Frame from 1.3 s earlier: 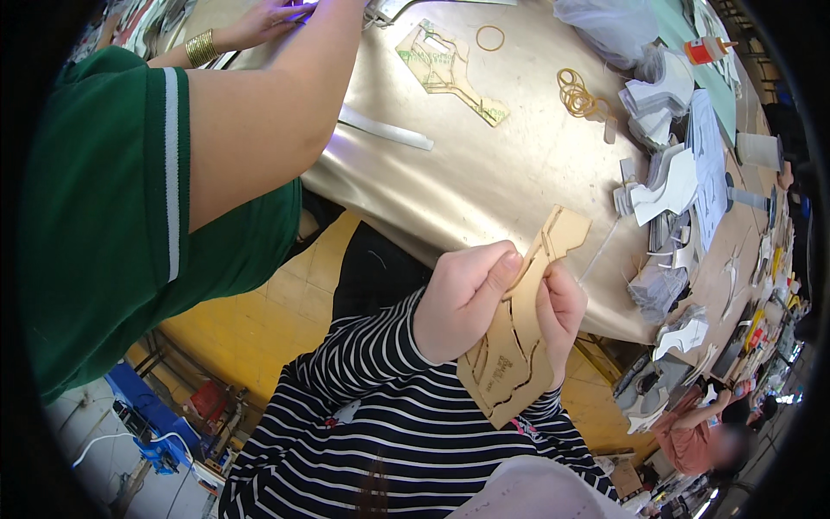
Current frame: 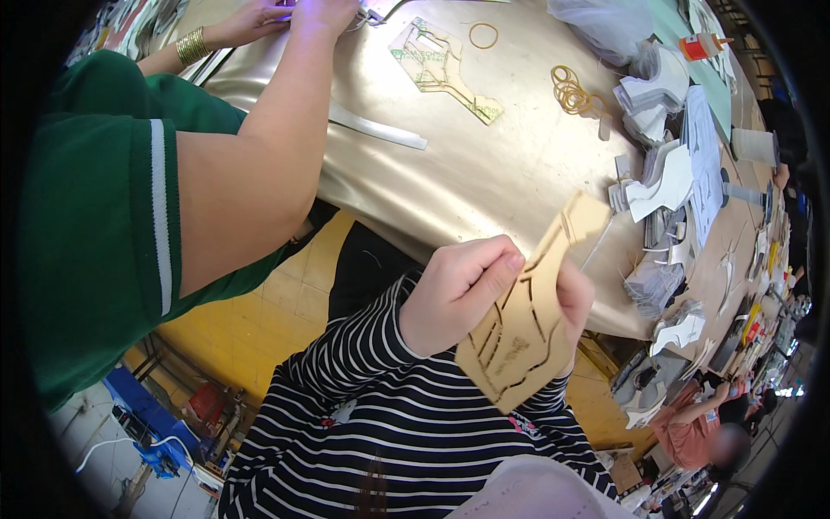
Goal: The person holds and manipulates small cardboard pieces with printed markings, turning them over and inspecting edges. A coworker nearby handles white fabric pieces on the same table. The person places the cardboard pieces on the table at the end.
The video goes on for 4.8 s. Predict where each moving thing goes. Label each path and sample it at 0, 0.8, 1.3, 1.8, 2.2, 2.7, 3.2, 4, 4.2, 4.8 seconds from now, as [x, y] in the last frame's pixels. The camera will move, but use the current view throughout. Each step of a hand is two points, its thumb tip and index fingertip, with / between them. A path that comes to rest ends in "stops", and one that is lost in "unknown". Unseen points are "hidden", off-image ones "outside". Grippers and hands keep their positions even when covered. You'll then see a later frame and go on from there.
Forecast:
tan cardboard template with slots and green-printed back: [529, 311] [535, 315] [528, 313] [534, 317] [527, 308] [518, 281] [454, 187] [542, 227] stops
slim dark purple pointed tool: hidden hidden hidden hidden hidden hidden [672, 223] [620, 257] stops
left hand: [517, 256]/[511, 279] [525, 266]/[517, 285] [510, 256]/[508, 283] [518, 263]/[514, 286] [505, 258]/[502, 281] [487, 232]/[496, 258] [498, 190]/[486, 214] outside outside [462, 313]/[482, 245]
right hand: [535, 273]/[521, 262] [513, 275]/[529, 260] [514, 275]/[510, 266] [508, 289]/[521, 264] [498, 280]/[514, 264] [539, 244]/[525, 239] [664, 226]/[675, 208] [584, 248]/[595, 224] [564, 241]/[583, 219] [474, 278]/[473, 251]

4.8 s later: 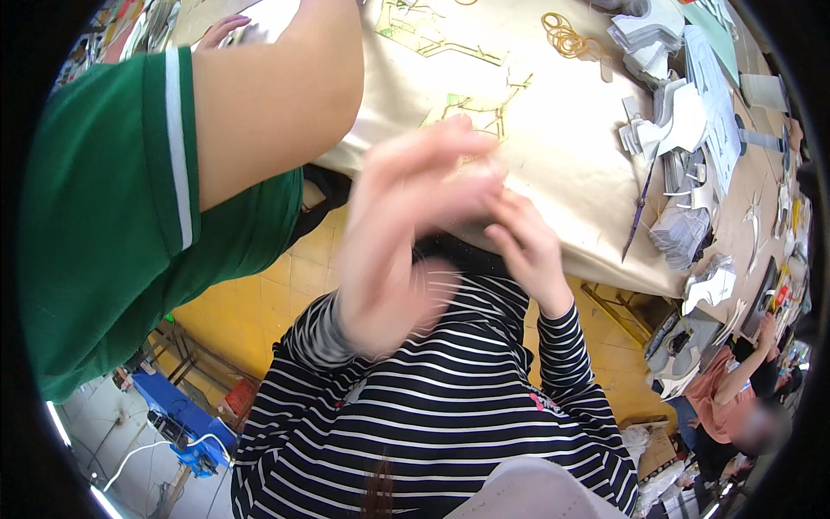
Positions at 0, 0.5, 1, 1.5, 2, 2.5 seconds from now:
tan cardboard template with slots and green-printed back: [480, 112] [483, 125] [487, 129] [498, 129] [500, 141] [523, 140]
left hand: [463, 249]/[470, 165] [451, 141]/[438, 110] [440, 138]/[443, 124] [461, 144]/[466, 120] [465, 150]/[465, 119] [464, 123]/[468, 102]
right hand: [489, 232]/[484, 203] [577, 177]/[586, 163] [492, 269]/[497, 248] [497, 274]/[498, 249] [626, 192]/[642, 184] [635, 138]/[673, 139]

